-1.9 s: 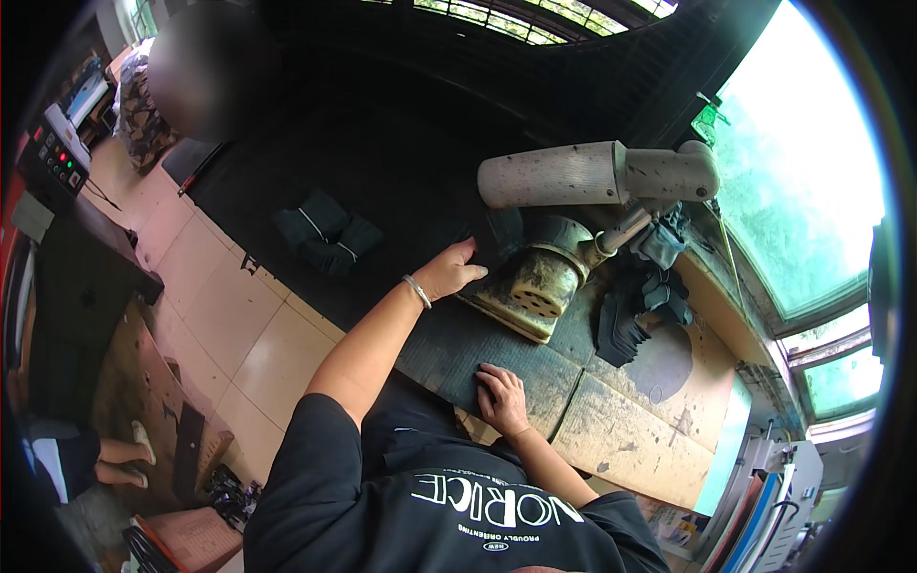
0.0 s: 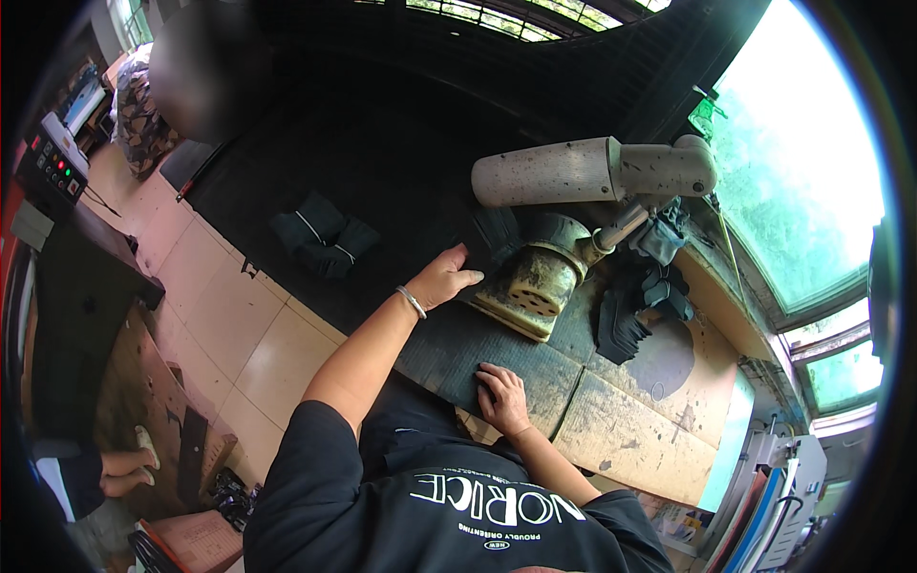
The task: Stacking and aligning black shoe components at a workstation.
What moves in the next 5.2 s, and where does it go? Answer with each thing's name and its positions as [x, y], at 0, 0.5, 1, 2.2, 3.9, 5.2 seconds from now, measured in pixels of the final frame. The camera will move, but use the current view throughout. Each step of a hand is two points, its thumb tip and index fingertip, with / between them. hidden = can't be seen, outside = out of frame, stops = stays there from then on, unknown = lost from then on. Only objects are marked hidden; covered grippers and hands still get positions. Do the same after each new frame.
stack of black fabric shoe pieces: [490, 241] [455, 199] [436, 184] [444, 279] [470, 232] [438, 197]
left hand: [482, 275]/[494, 248] [469, 252]/[477, 220] [459, 237]/[465, 204] [453, 327]/[468, 298] [456, 239]/[470, 220] [425, 217]/[437, 192]

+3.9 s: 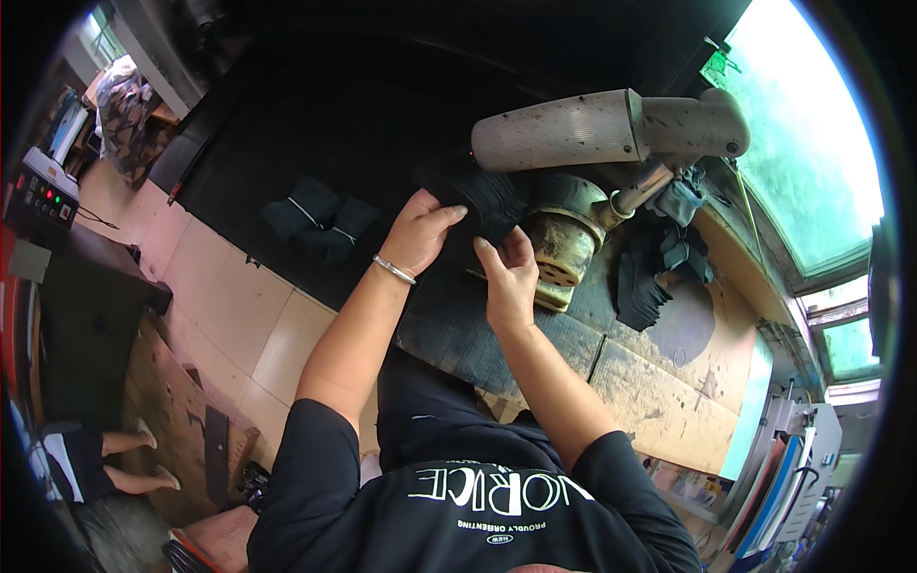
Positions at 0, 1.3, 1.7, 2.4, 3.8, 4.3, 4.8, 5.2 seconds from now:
stack of black fabric shoe pieces: [474, 201] [437, 165] [458, 191] [424, 153] [485, 198] [485, 197] [462, 215] [460, 286]
left hand: [460, 210]/[473, 188] [424, 189]/[434, 161] [438, 209]/[447, 178] [404, 180]/[412, 144] [491, 187]/[496, 176] [480, 193]/[487, 178] [450, 225]/[459, 201] [449, 293]/[457, 275]
right hand: [481, 238]/[499, 221] [450, 220]/[474, 194] [464, 242]/[490, 217] [436, 206]/[461, 178] [480, 232]/[491, 220] [476, 235]/[482, 220] [465, 261]/[477, 238] [468, 320]/[480, 291]

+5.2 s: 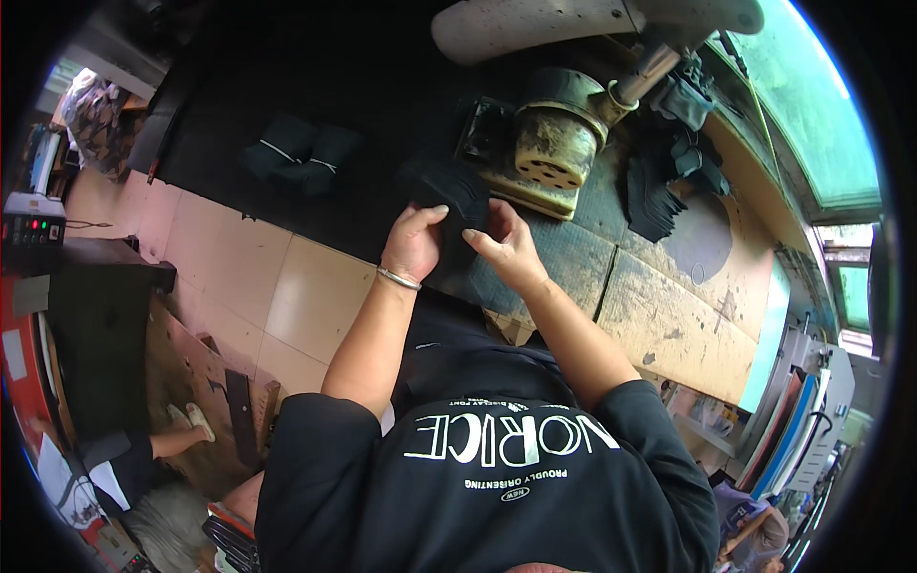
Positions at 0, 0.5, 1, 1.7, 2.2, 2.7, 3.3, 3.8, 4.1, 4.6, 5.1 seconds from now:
stack of black fabric shoe pieces: [447, 198] [497, 221] [515, 222] [368, 158] [353, 155] [342, 147] [360, 128] [377, 143] stops
stack of black fabric shoe pieces: [652, 201] [652, 201] [652, 201] [652, 201] [652, 201] [652, 201] [652, 201] [633, 182] [609, 217] [548, 247] [530, 243]
left hand: [440, 209]/[446, 188] [479, 251]/[485, 210] [483, 257]/[487, 201] [371, 175]/[378, 150] [364, 170]/[372, 162] [368, 161]/[371, 142] [335, 193]/[372, 137] [462, 275]/[482, 227] [588, 269]/[576, 255] [562, 272]/[552, 264] [502, 241]/[502, 224]
right hand: [464, 236]/[476, 205] [496, 270]/[516, 206] [495, 253]/[500, 221] [488, 269]/[480, 253] [490, 270]/[479, 256] [486, 271]/[476, 257] [613, 235]/[626, 216] [625, 222]/[652, 201] [596, 260]/[615, 245] [555, 321]/[579, 282] [536, 280]/[568, 221]

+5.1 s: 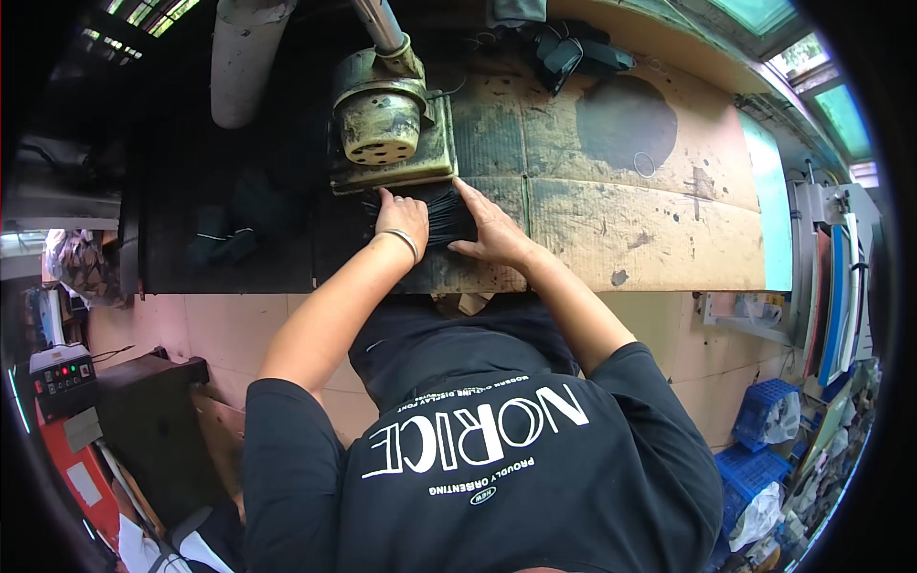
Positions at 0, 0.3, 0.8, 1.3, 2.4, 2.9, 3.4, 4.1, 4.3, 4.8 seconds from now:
stack of black fabric shoe pieces: [430, 215] [435, 213] [439, 197] [427, 206] [435, 195] [443, 192] [454, 194] [442, 193] [441, 193] [449, 190]
left hand: [413, 224]/[409, 208] [416, 211]/[412, 197] [439, 204]/[435, 177] [439, 201]/[435, 180] [434, 217]/[384, 175] [436, 221]/[401, 184] [441, 225]/[409, 190] [443, 219]/[396, 188] stops
right hand: [456, 246]/[457, 177] [451, 228]/[442, 185] [472, 213]/[475, 153] [463, 217]/[458, 169] [463, 215]/[462, 169] [450, 228]/[449, 179] [502, 217]/[526, 162] [492, 209]/[483, 153] [482, 214]/[469, 162] [488, 214]/[498, 165]

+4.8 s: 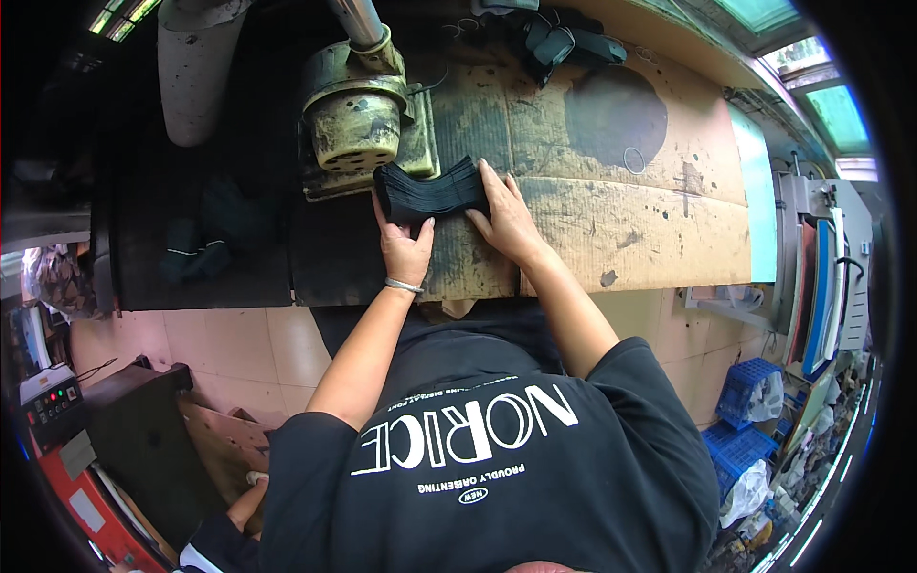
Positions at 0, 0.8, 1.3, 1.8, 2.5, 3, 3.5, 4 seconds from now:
right hand: [472, 215]/[483, 163] [486, 213]/[491, 193] [485, 195]/[492, 183] [503, 180]/[504, 175] [602, 286]/[614, 294] [480, 210]/[461, 153] [462, 213]/[449, 166] [434, 223]/[417, 170]

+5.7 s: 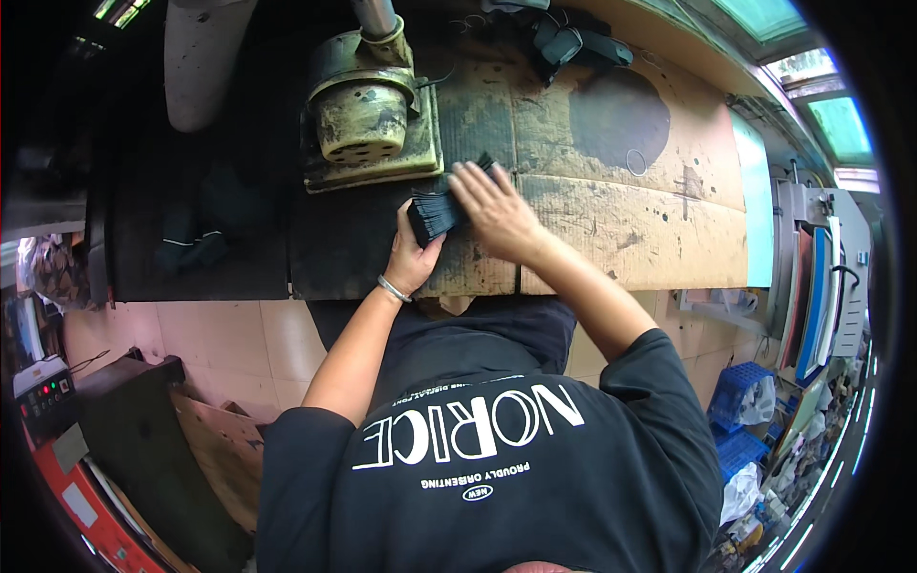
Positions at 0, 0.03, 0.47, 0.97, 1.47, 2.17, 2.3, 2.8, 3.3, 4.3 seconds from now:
stack of black fabric shoe pieces: [450, 203] [449, 203] [452, 190] [451, 196] [391, 228] [189, 125] [191, 103] [183, 93] [166, 106] [148, 150]
left hand: [444, 235]/[423, 198] [444, 235]/[423, 198] [440, 222]/[424, 191] [443, 220]/[423, 200] [385, 255]/[359, 236] [201, 151]/[168, 143] [202, 131]/[169, 123] [199, 122]/[166, 114] [182, 138]/[150, 131] [162, 182]/[129, 175]
right hand: [484, 220]/[457, 178] [477, 223]/[448, 179] [451, 222]/[438, 174] [450, 230]/[442, 184] [479, 238]/[469, 201] [440, 260]/[421, 245] stops

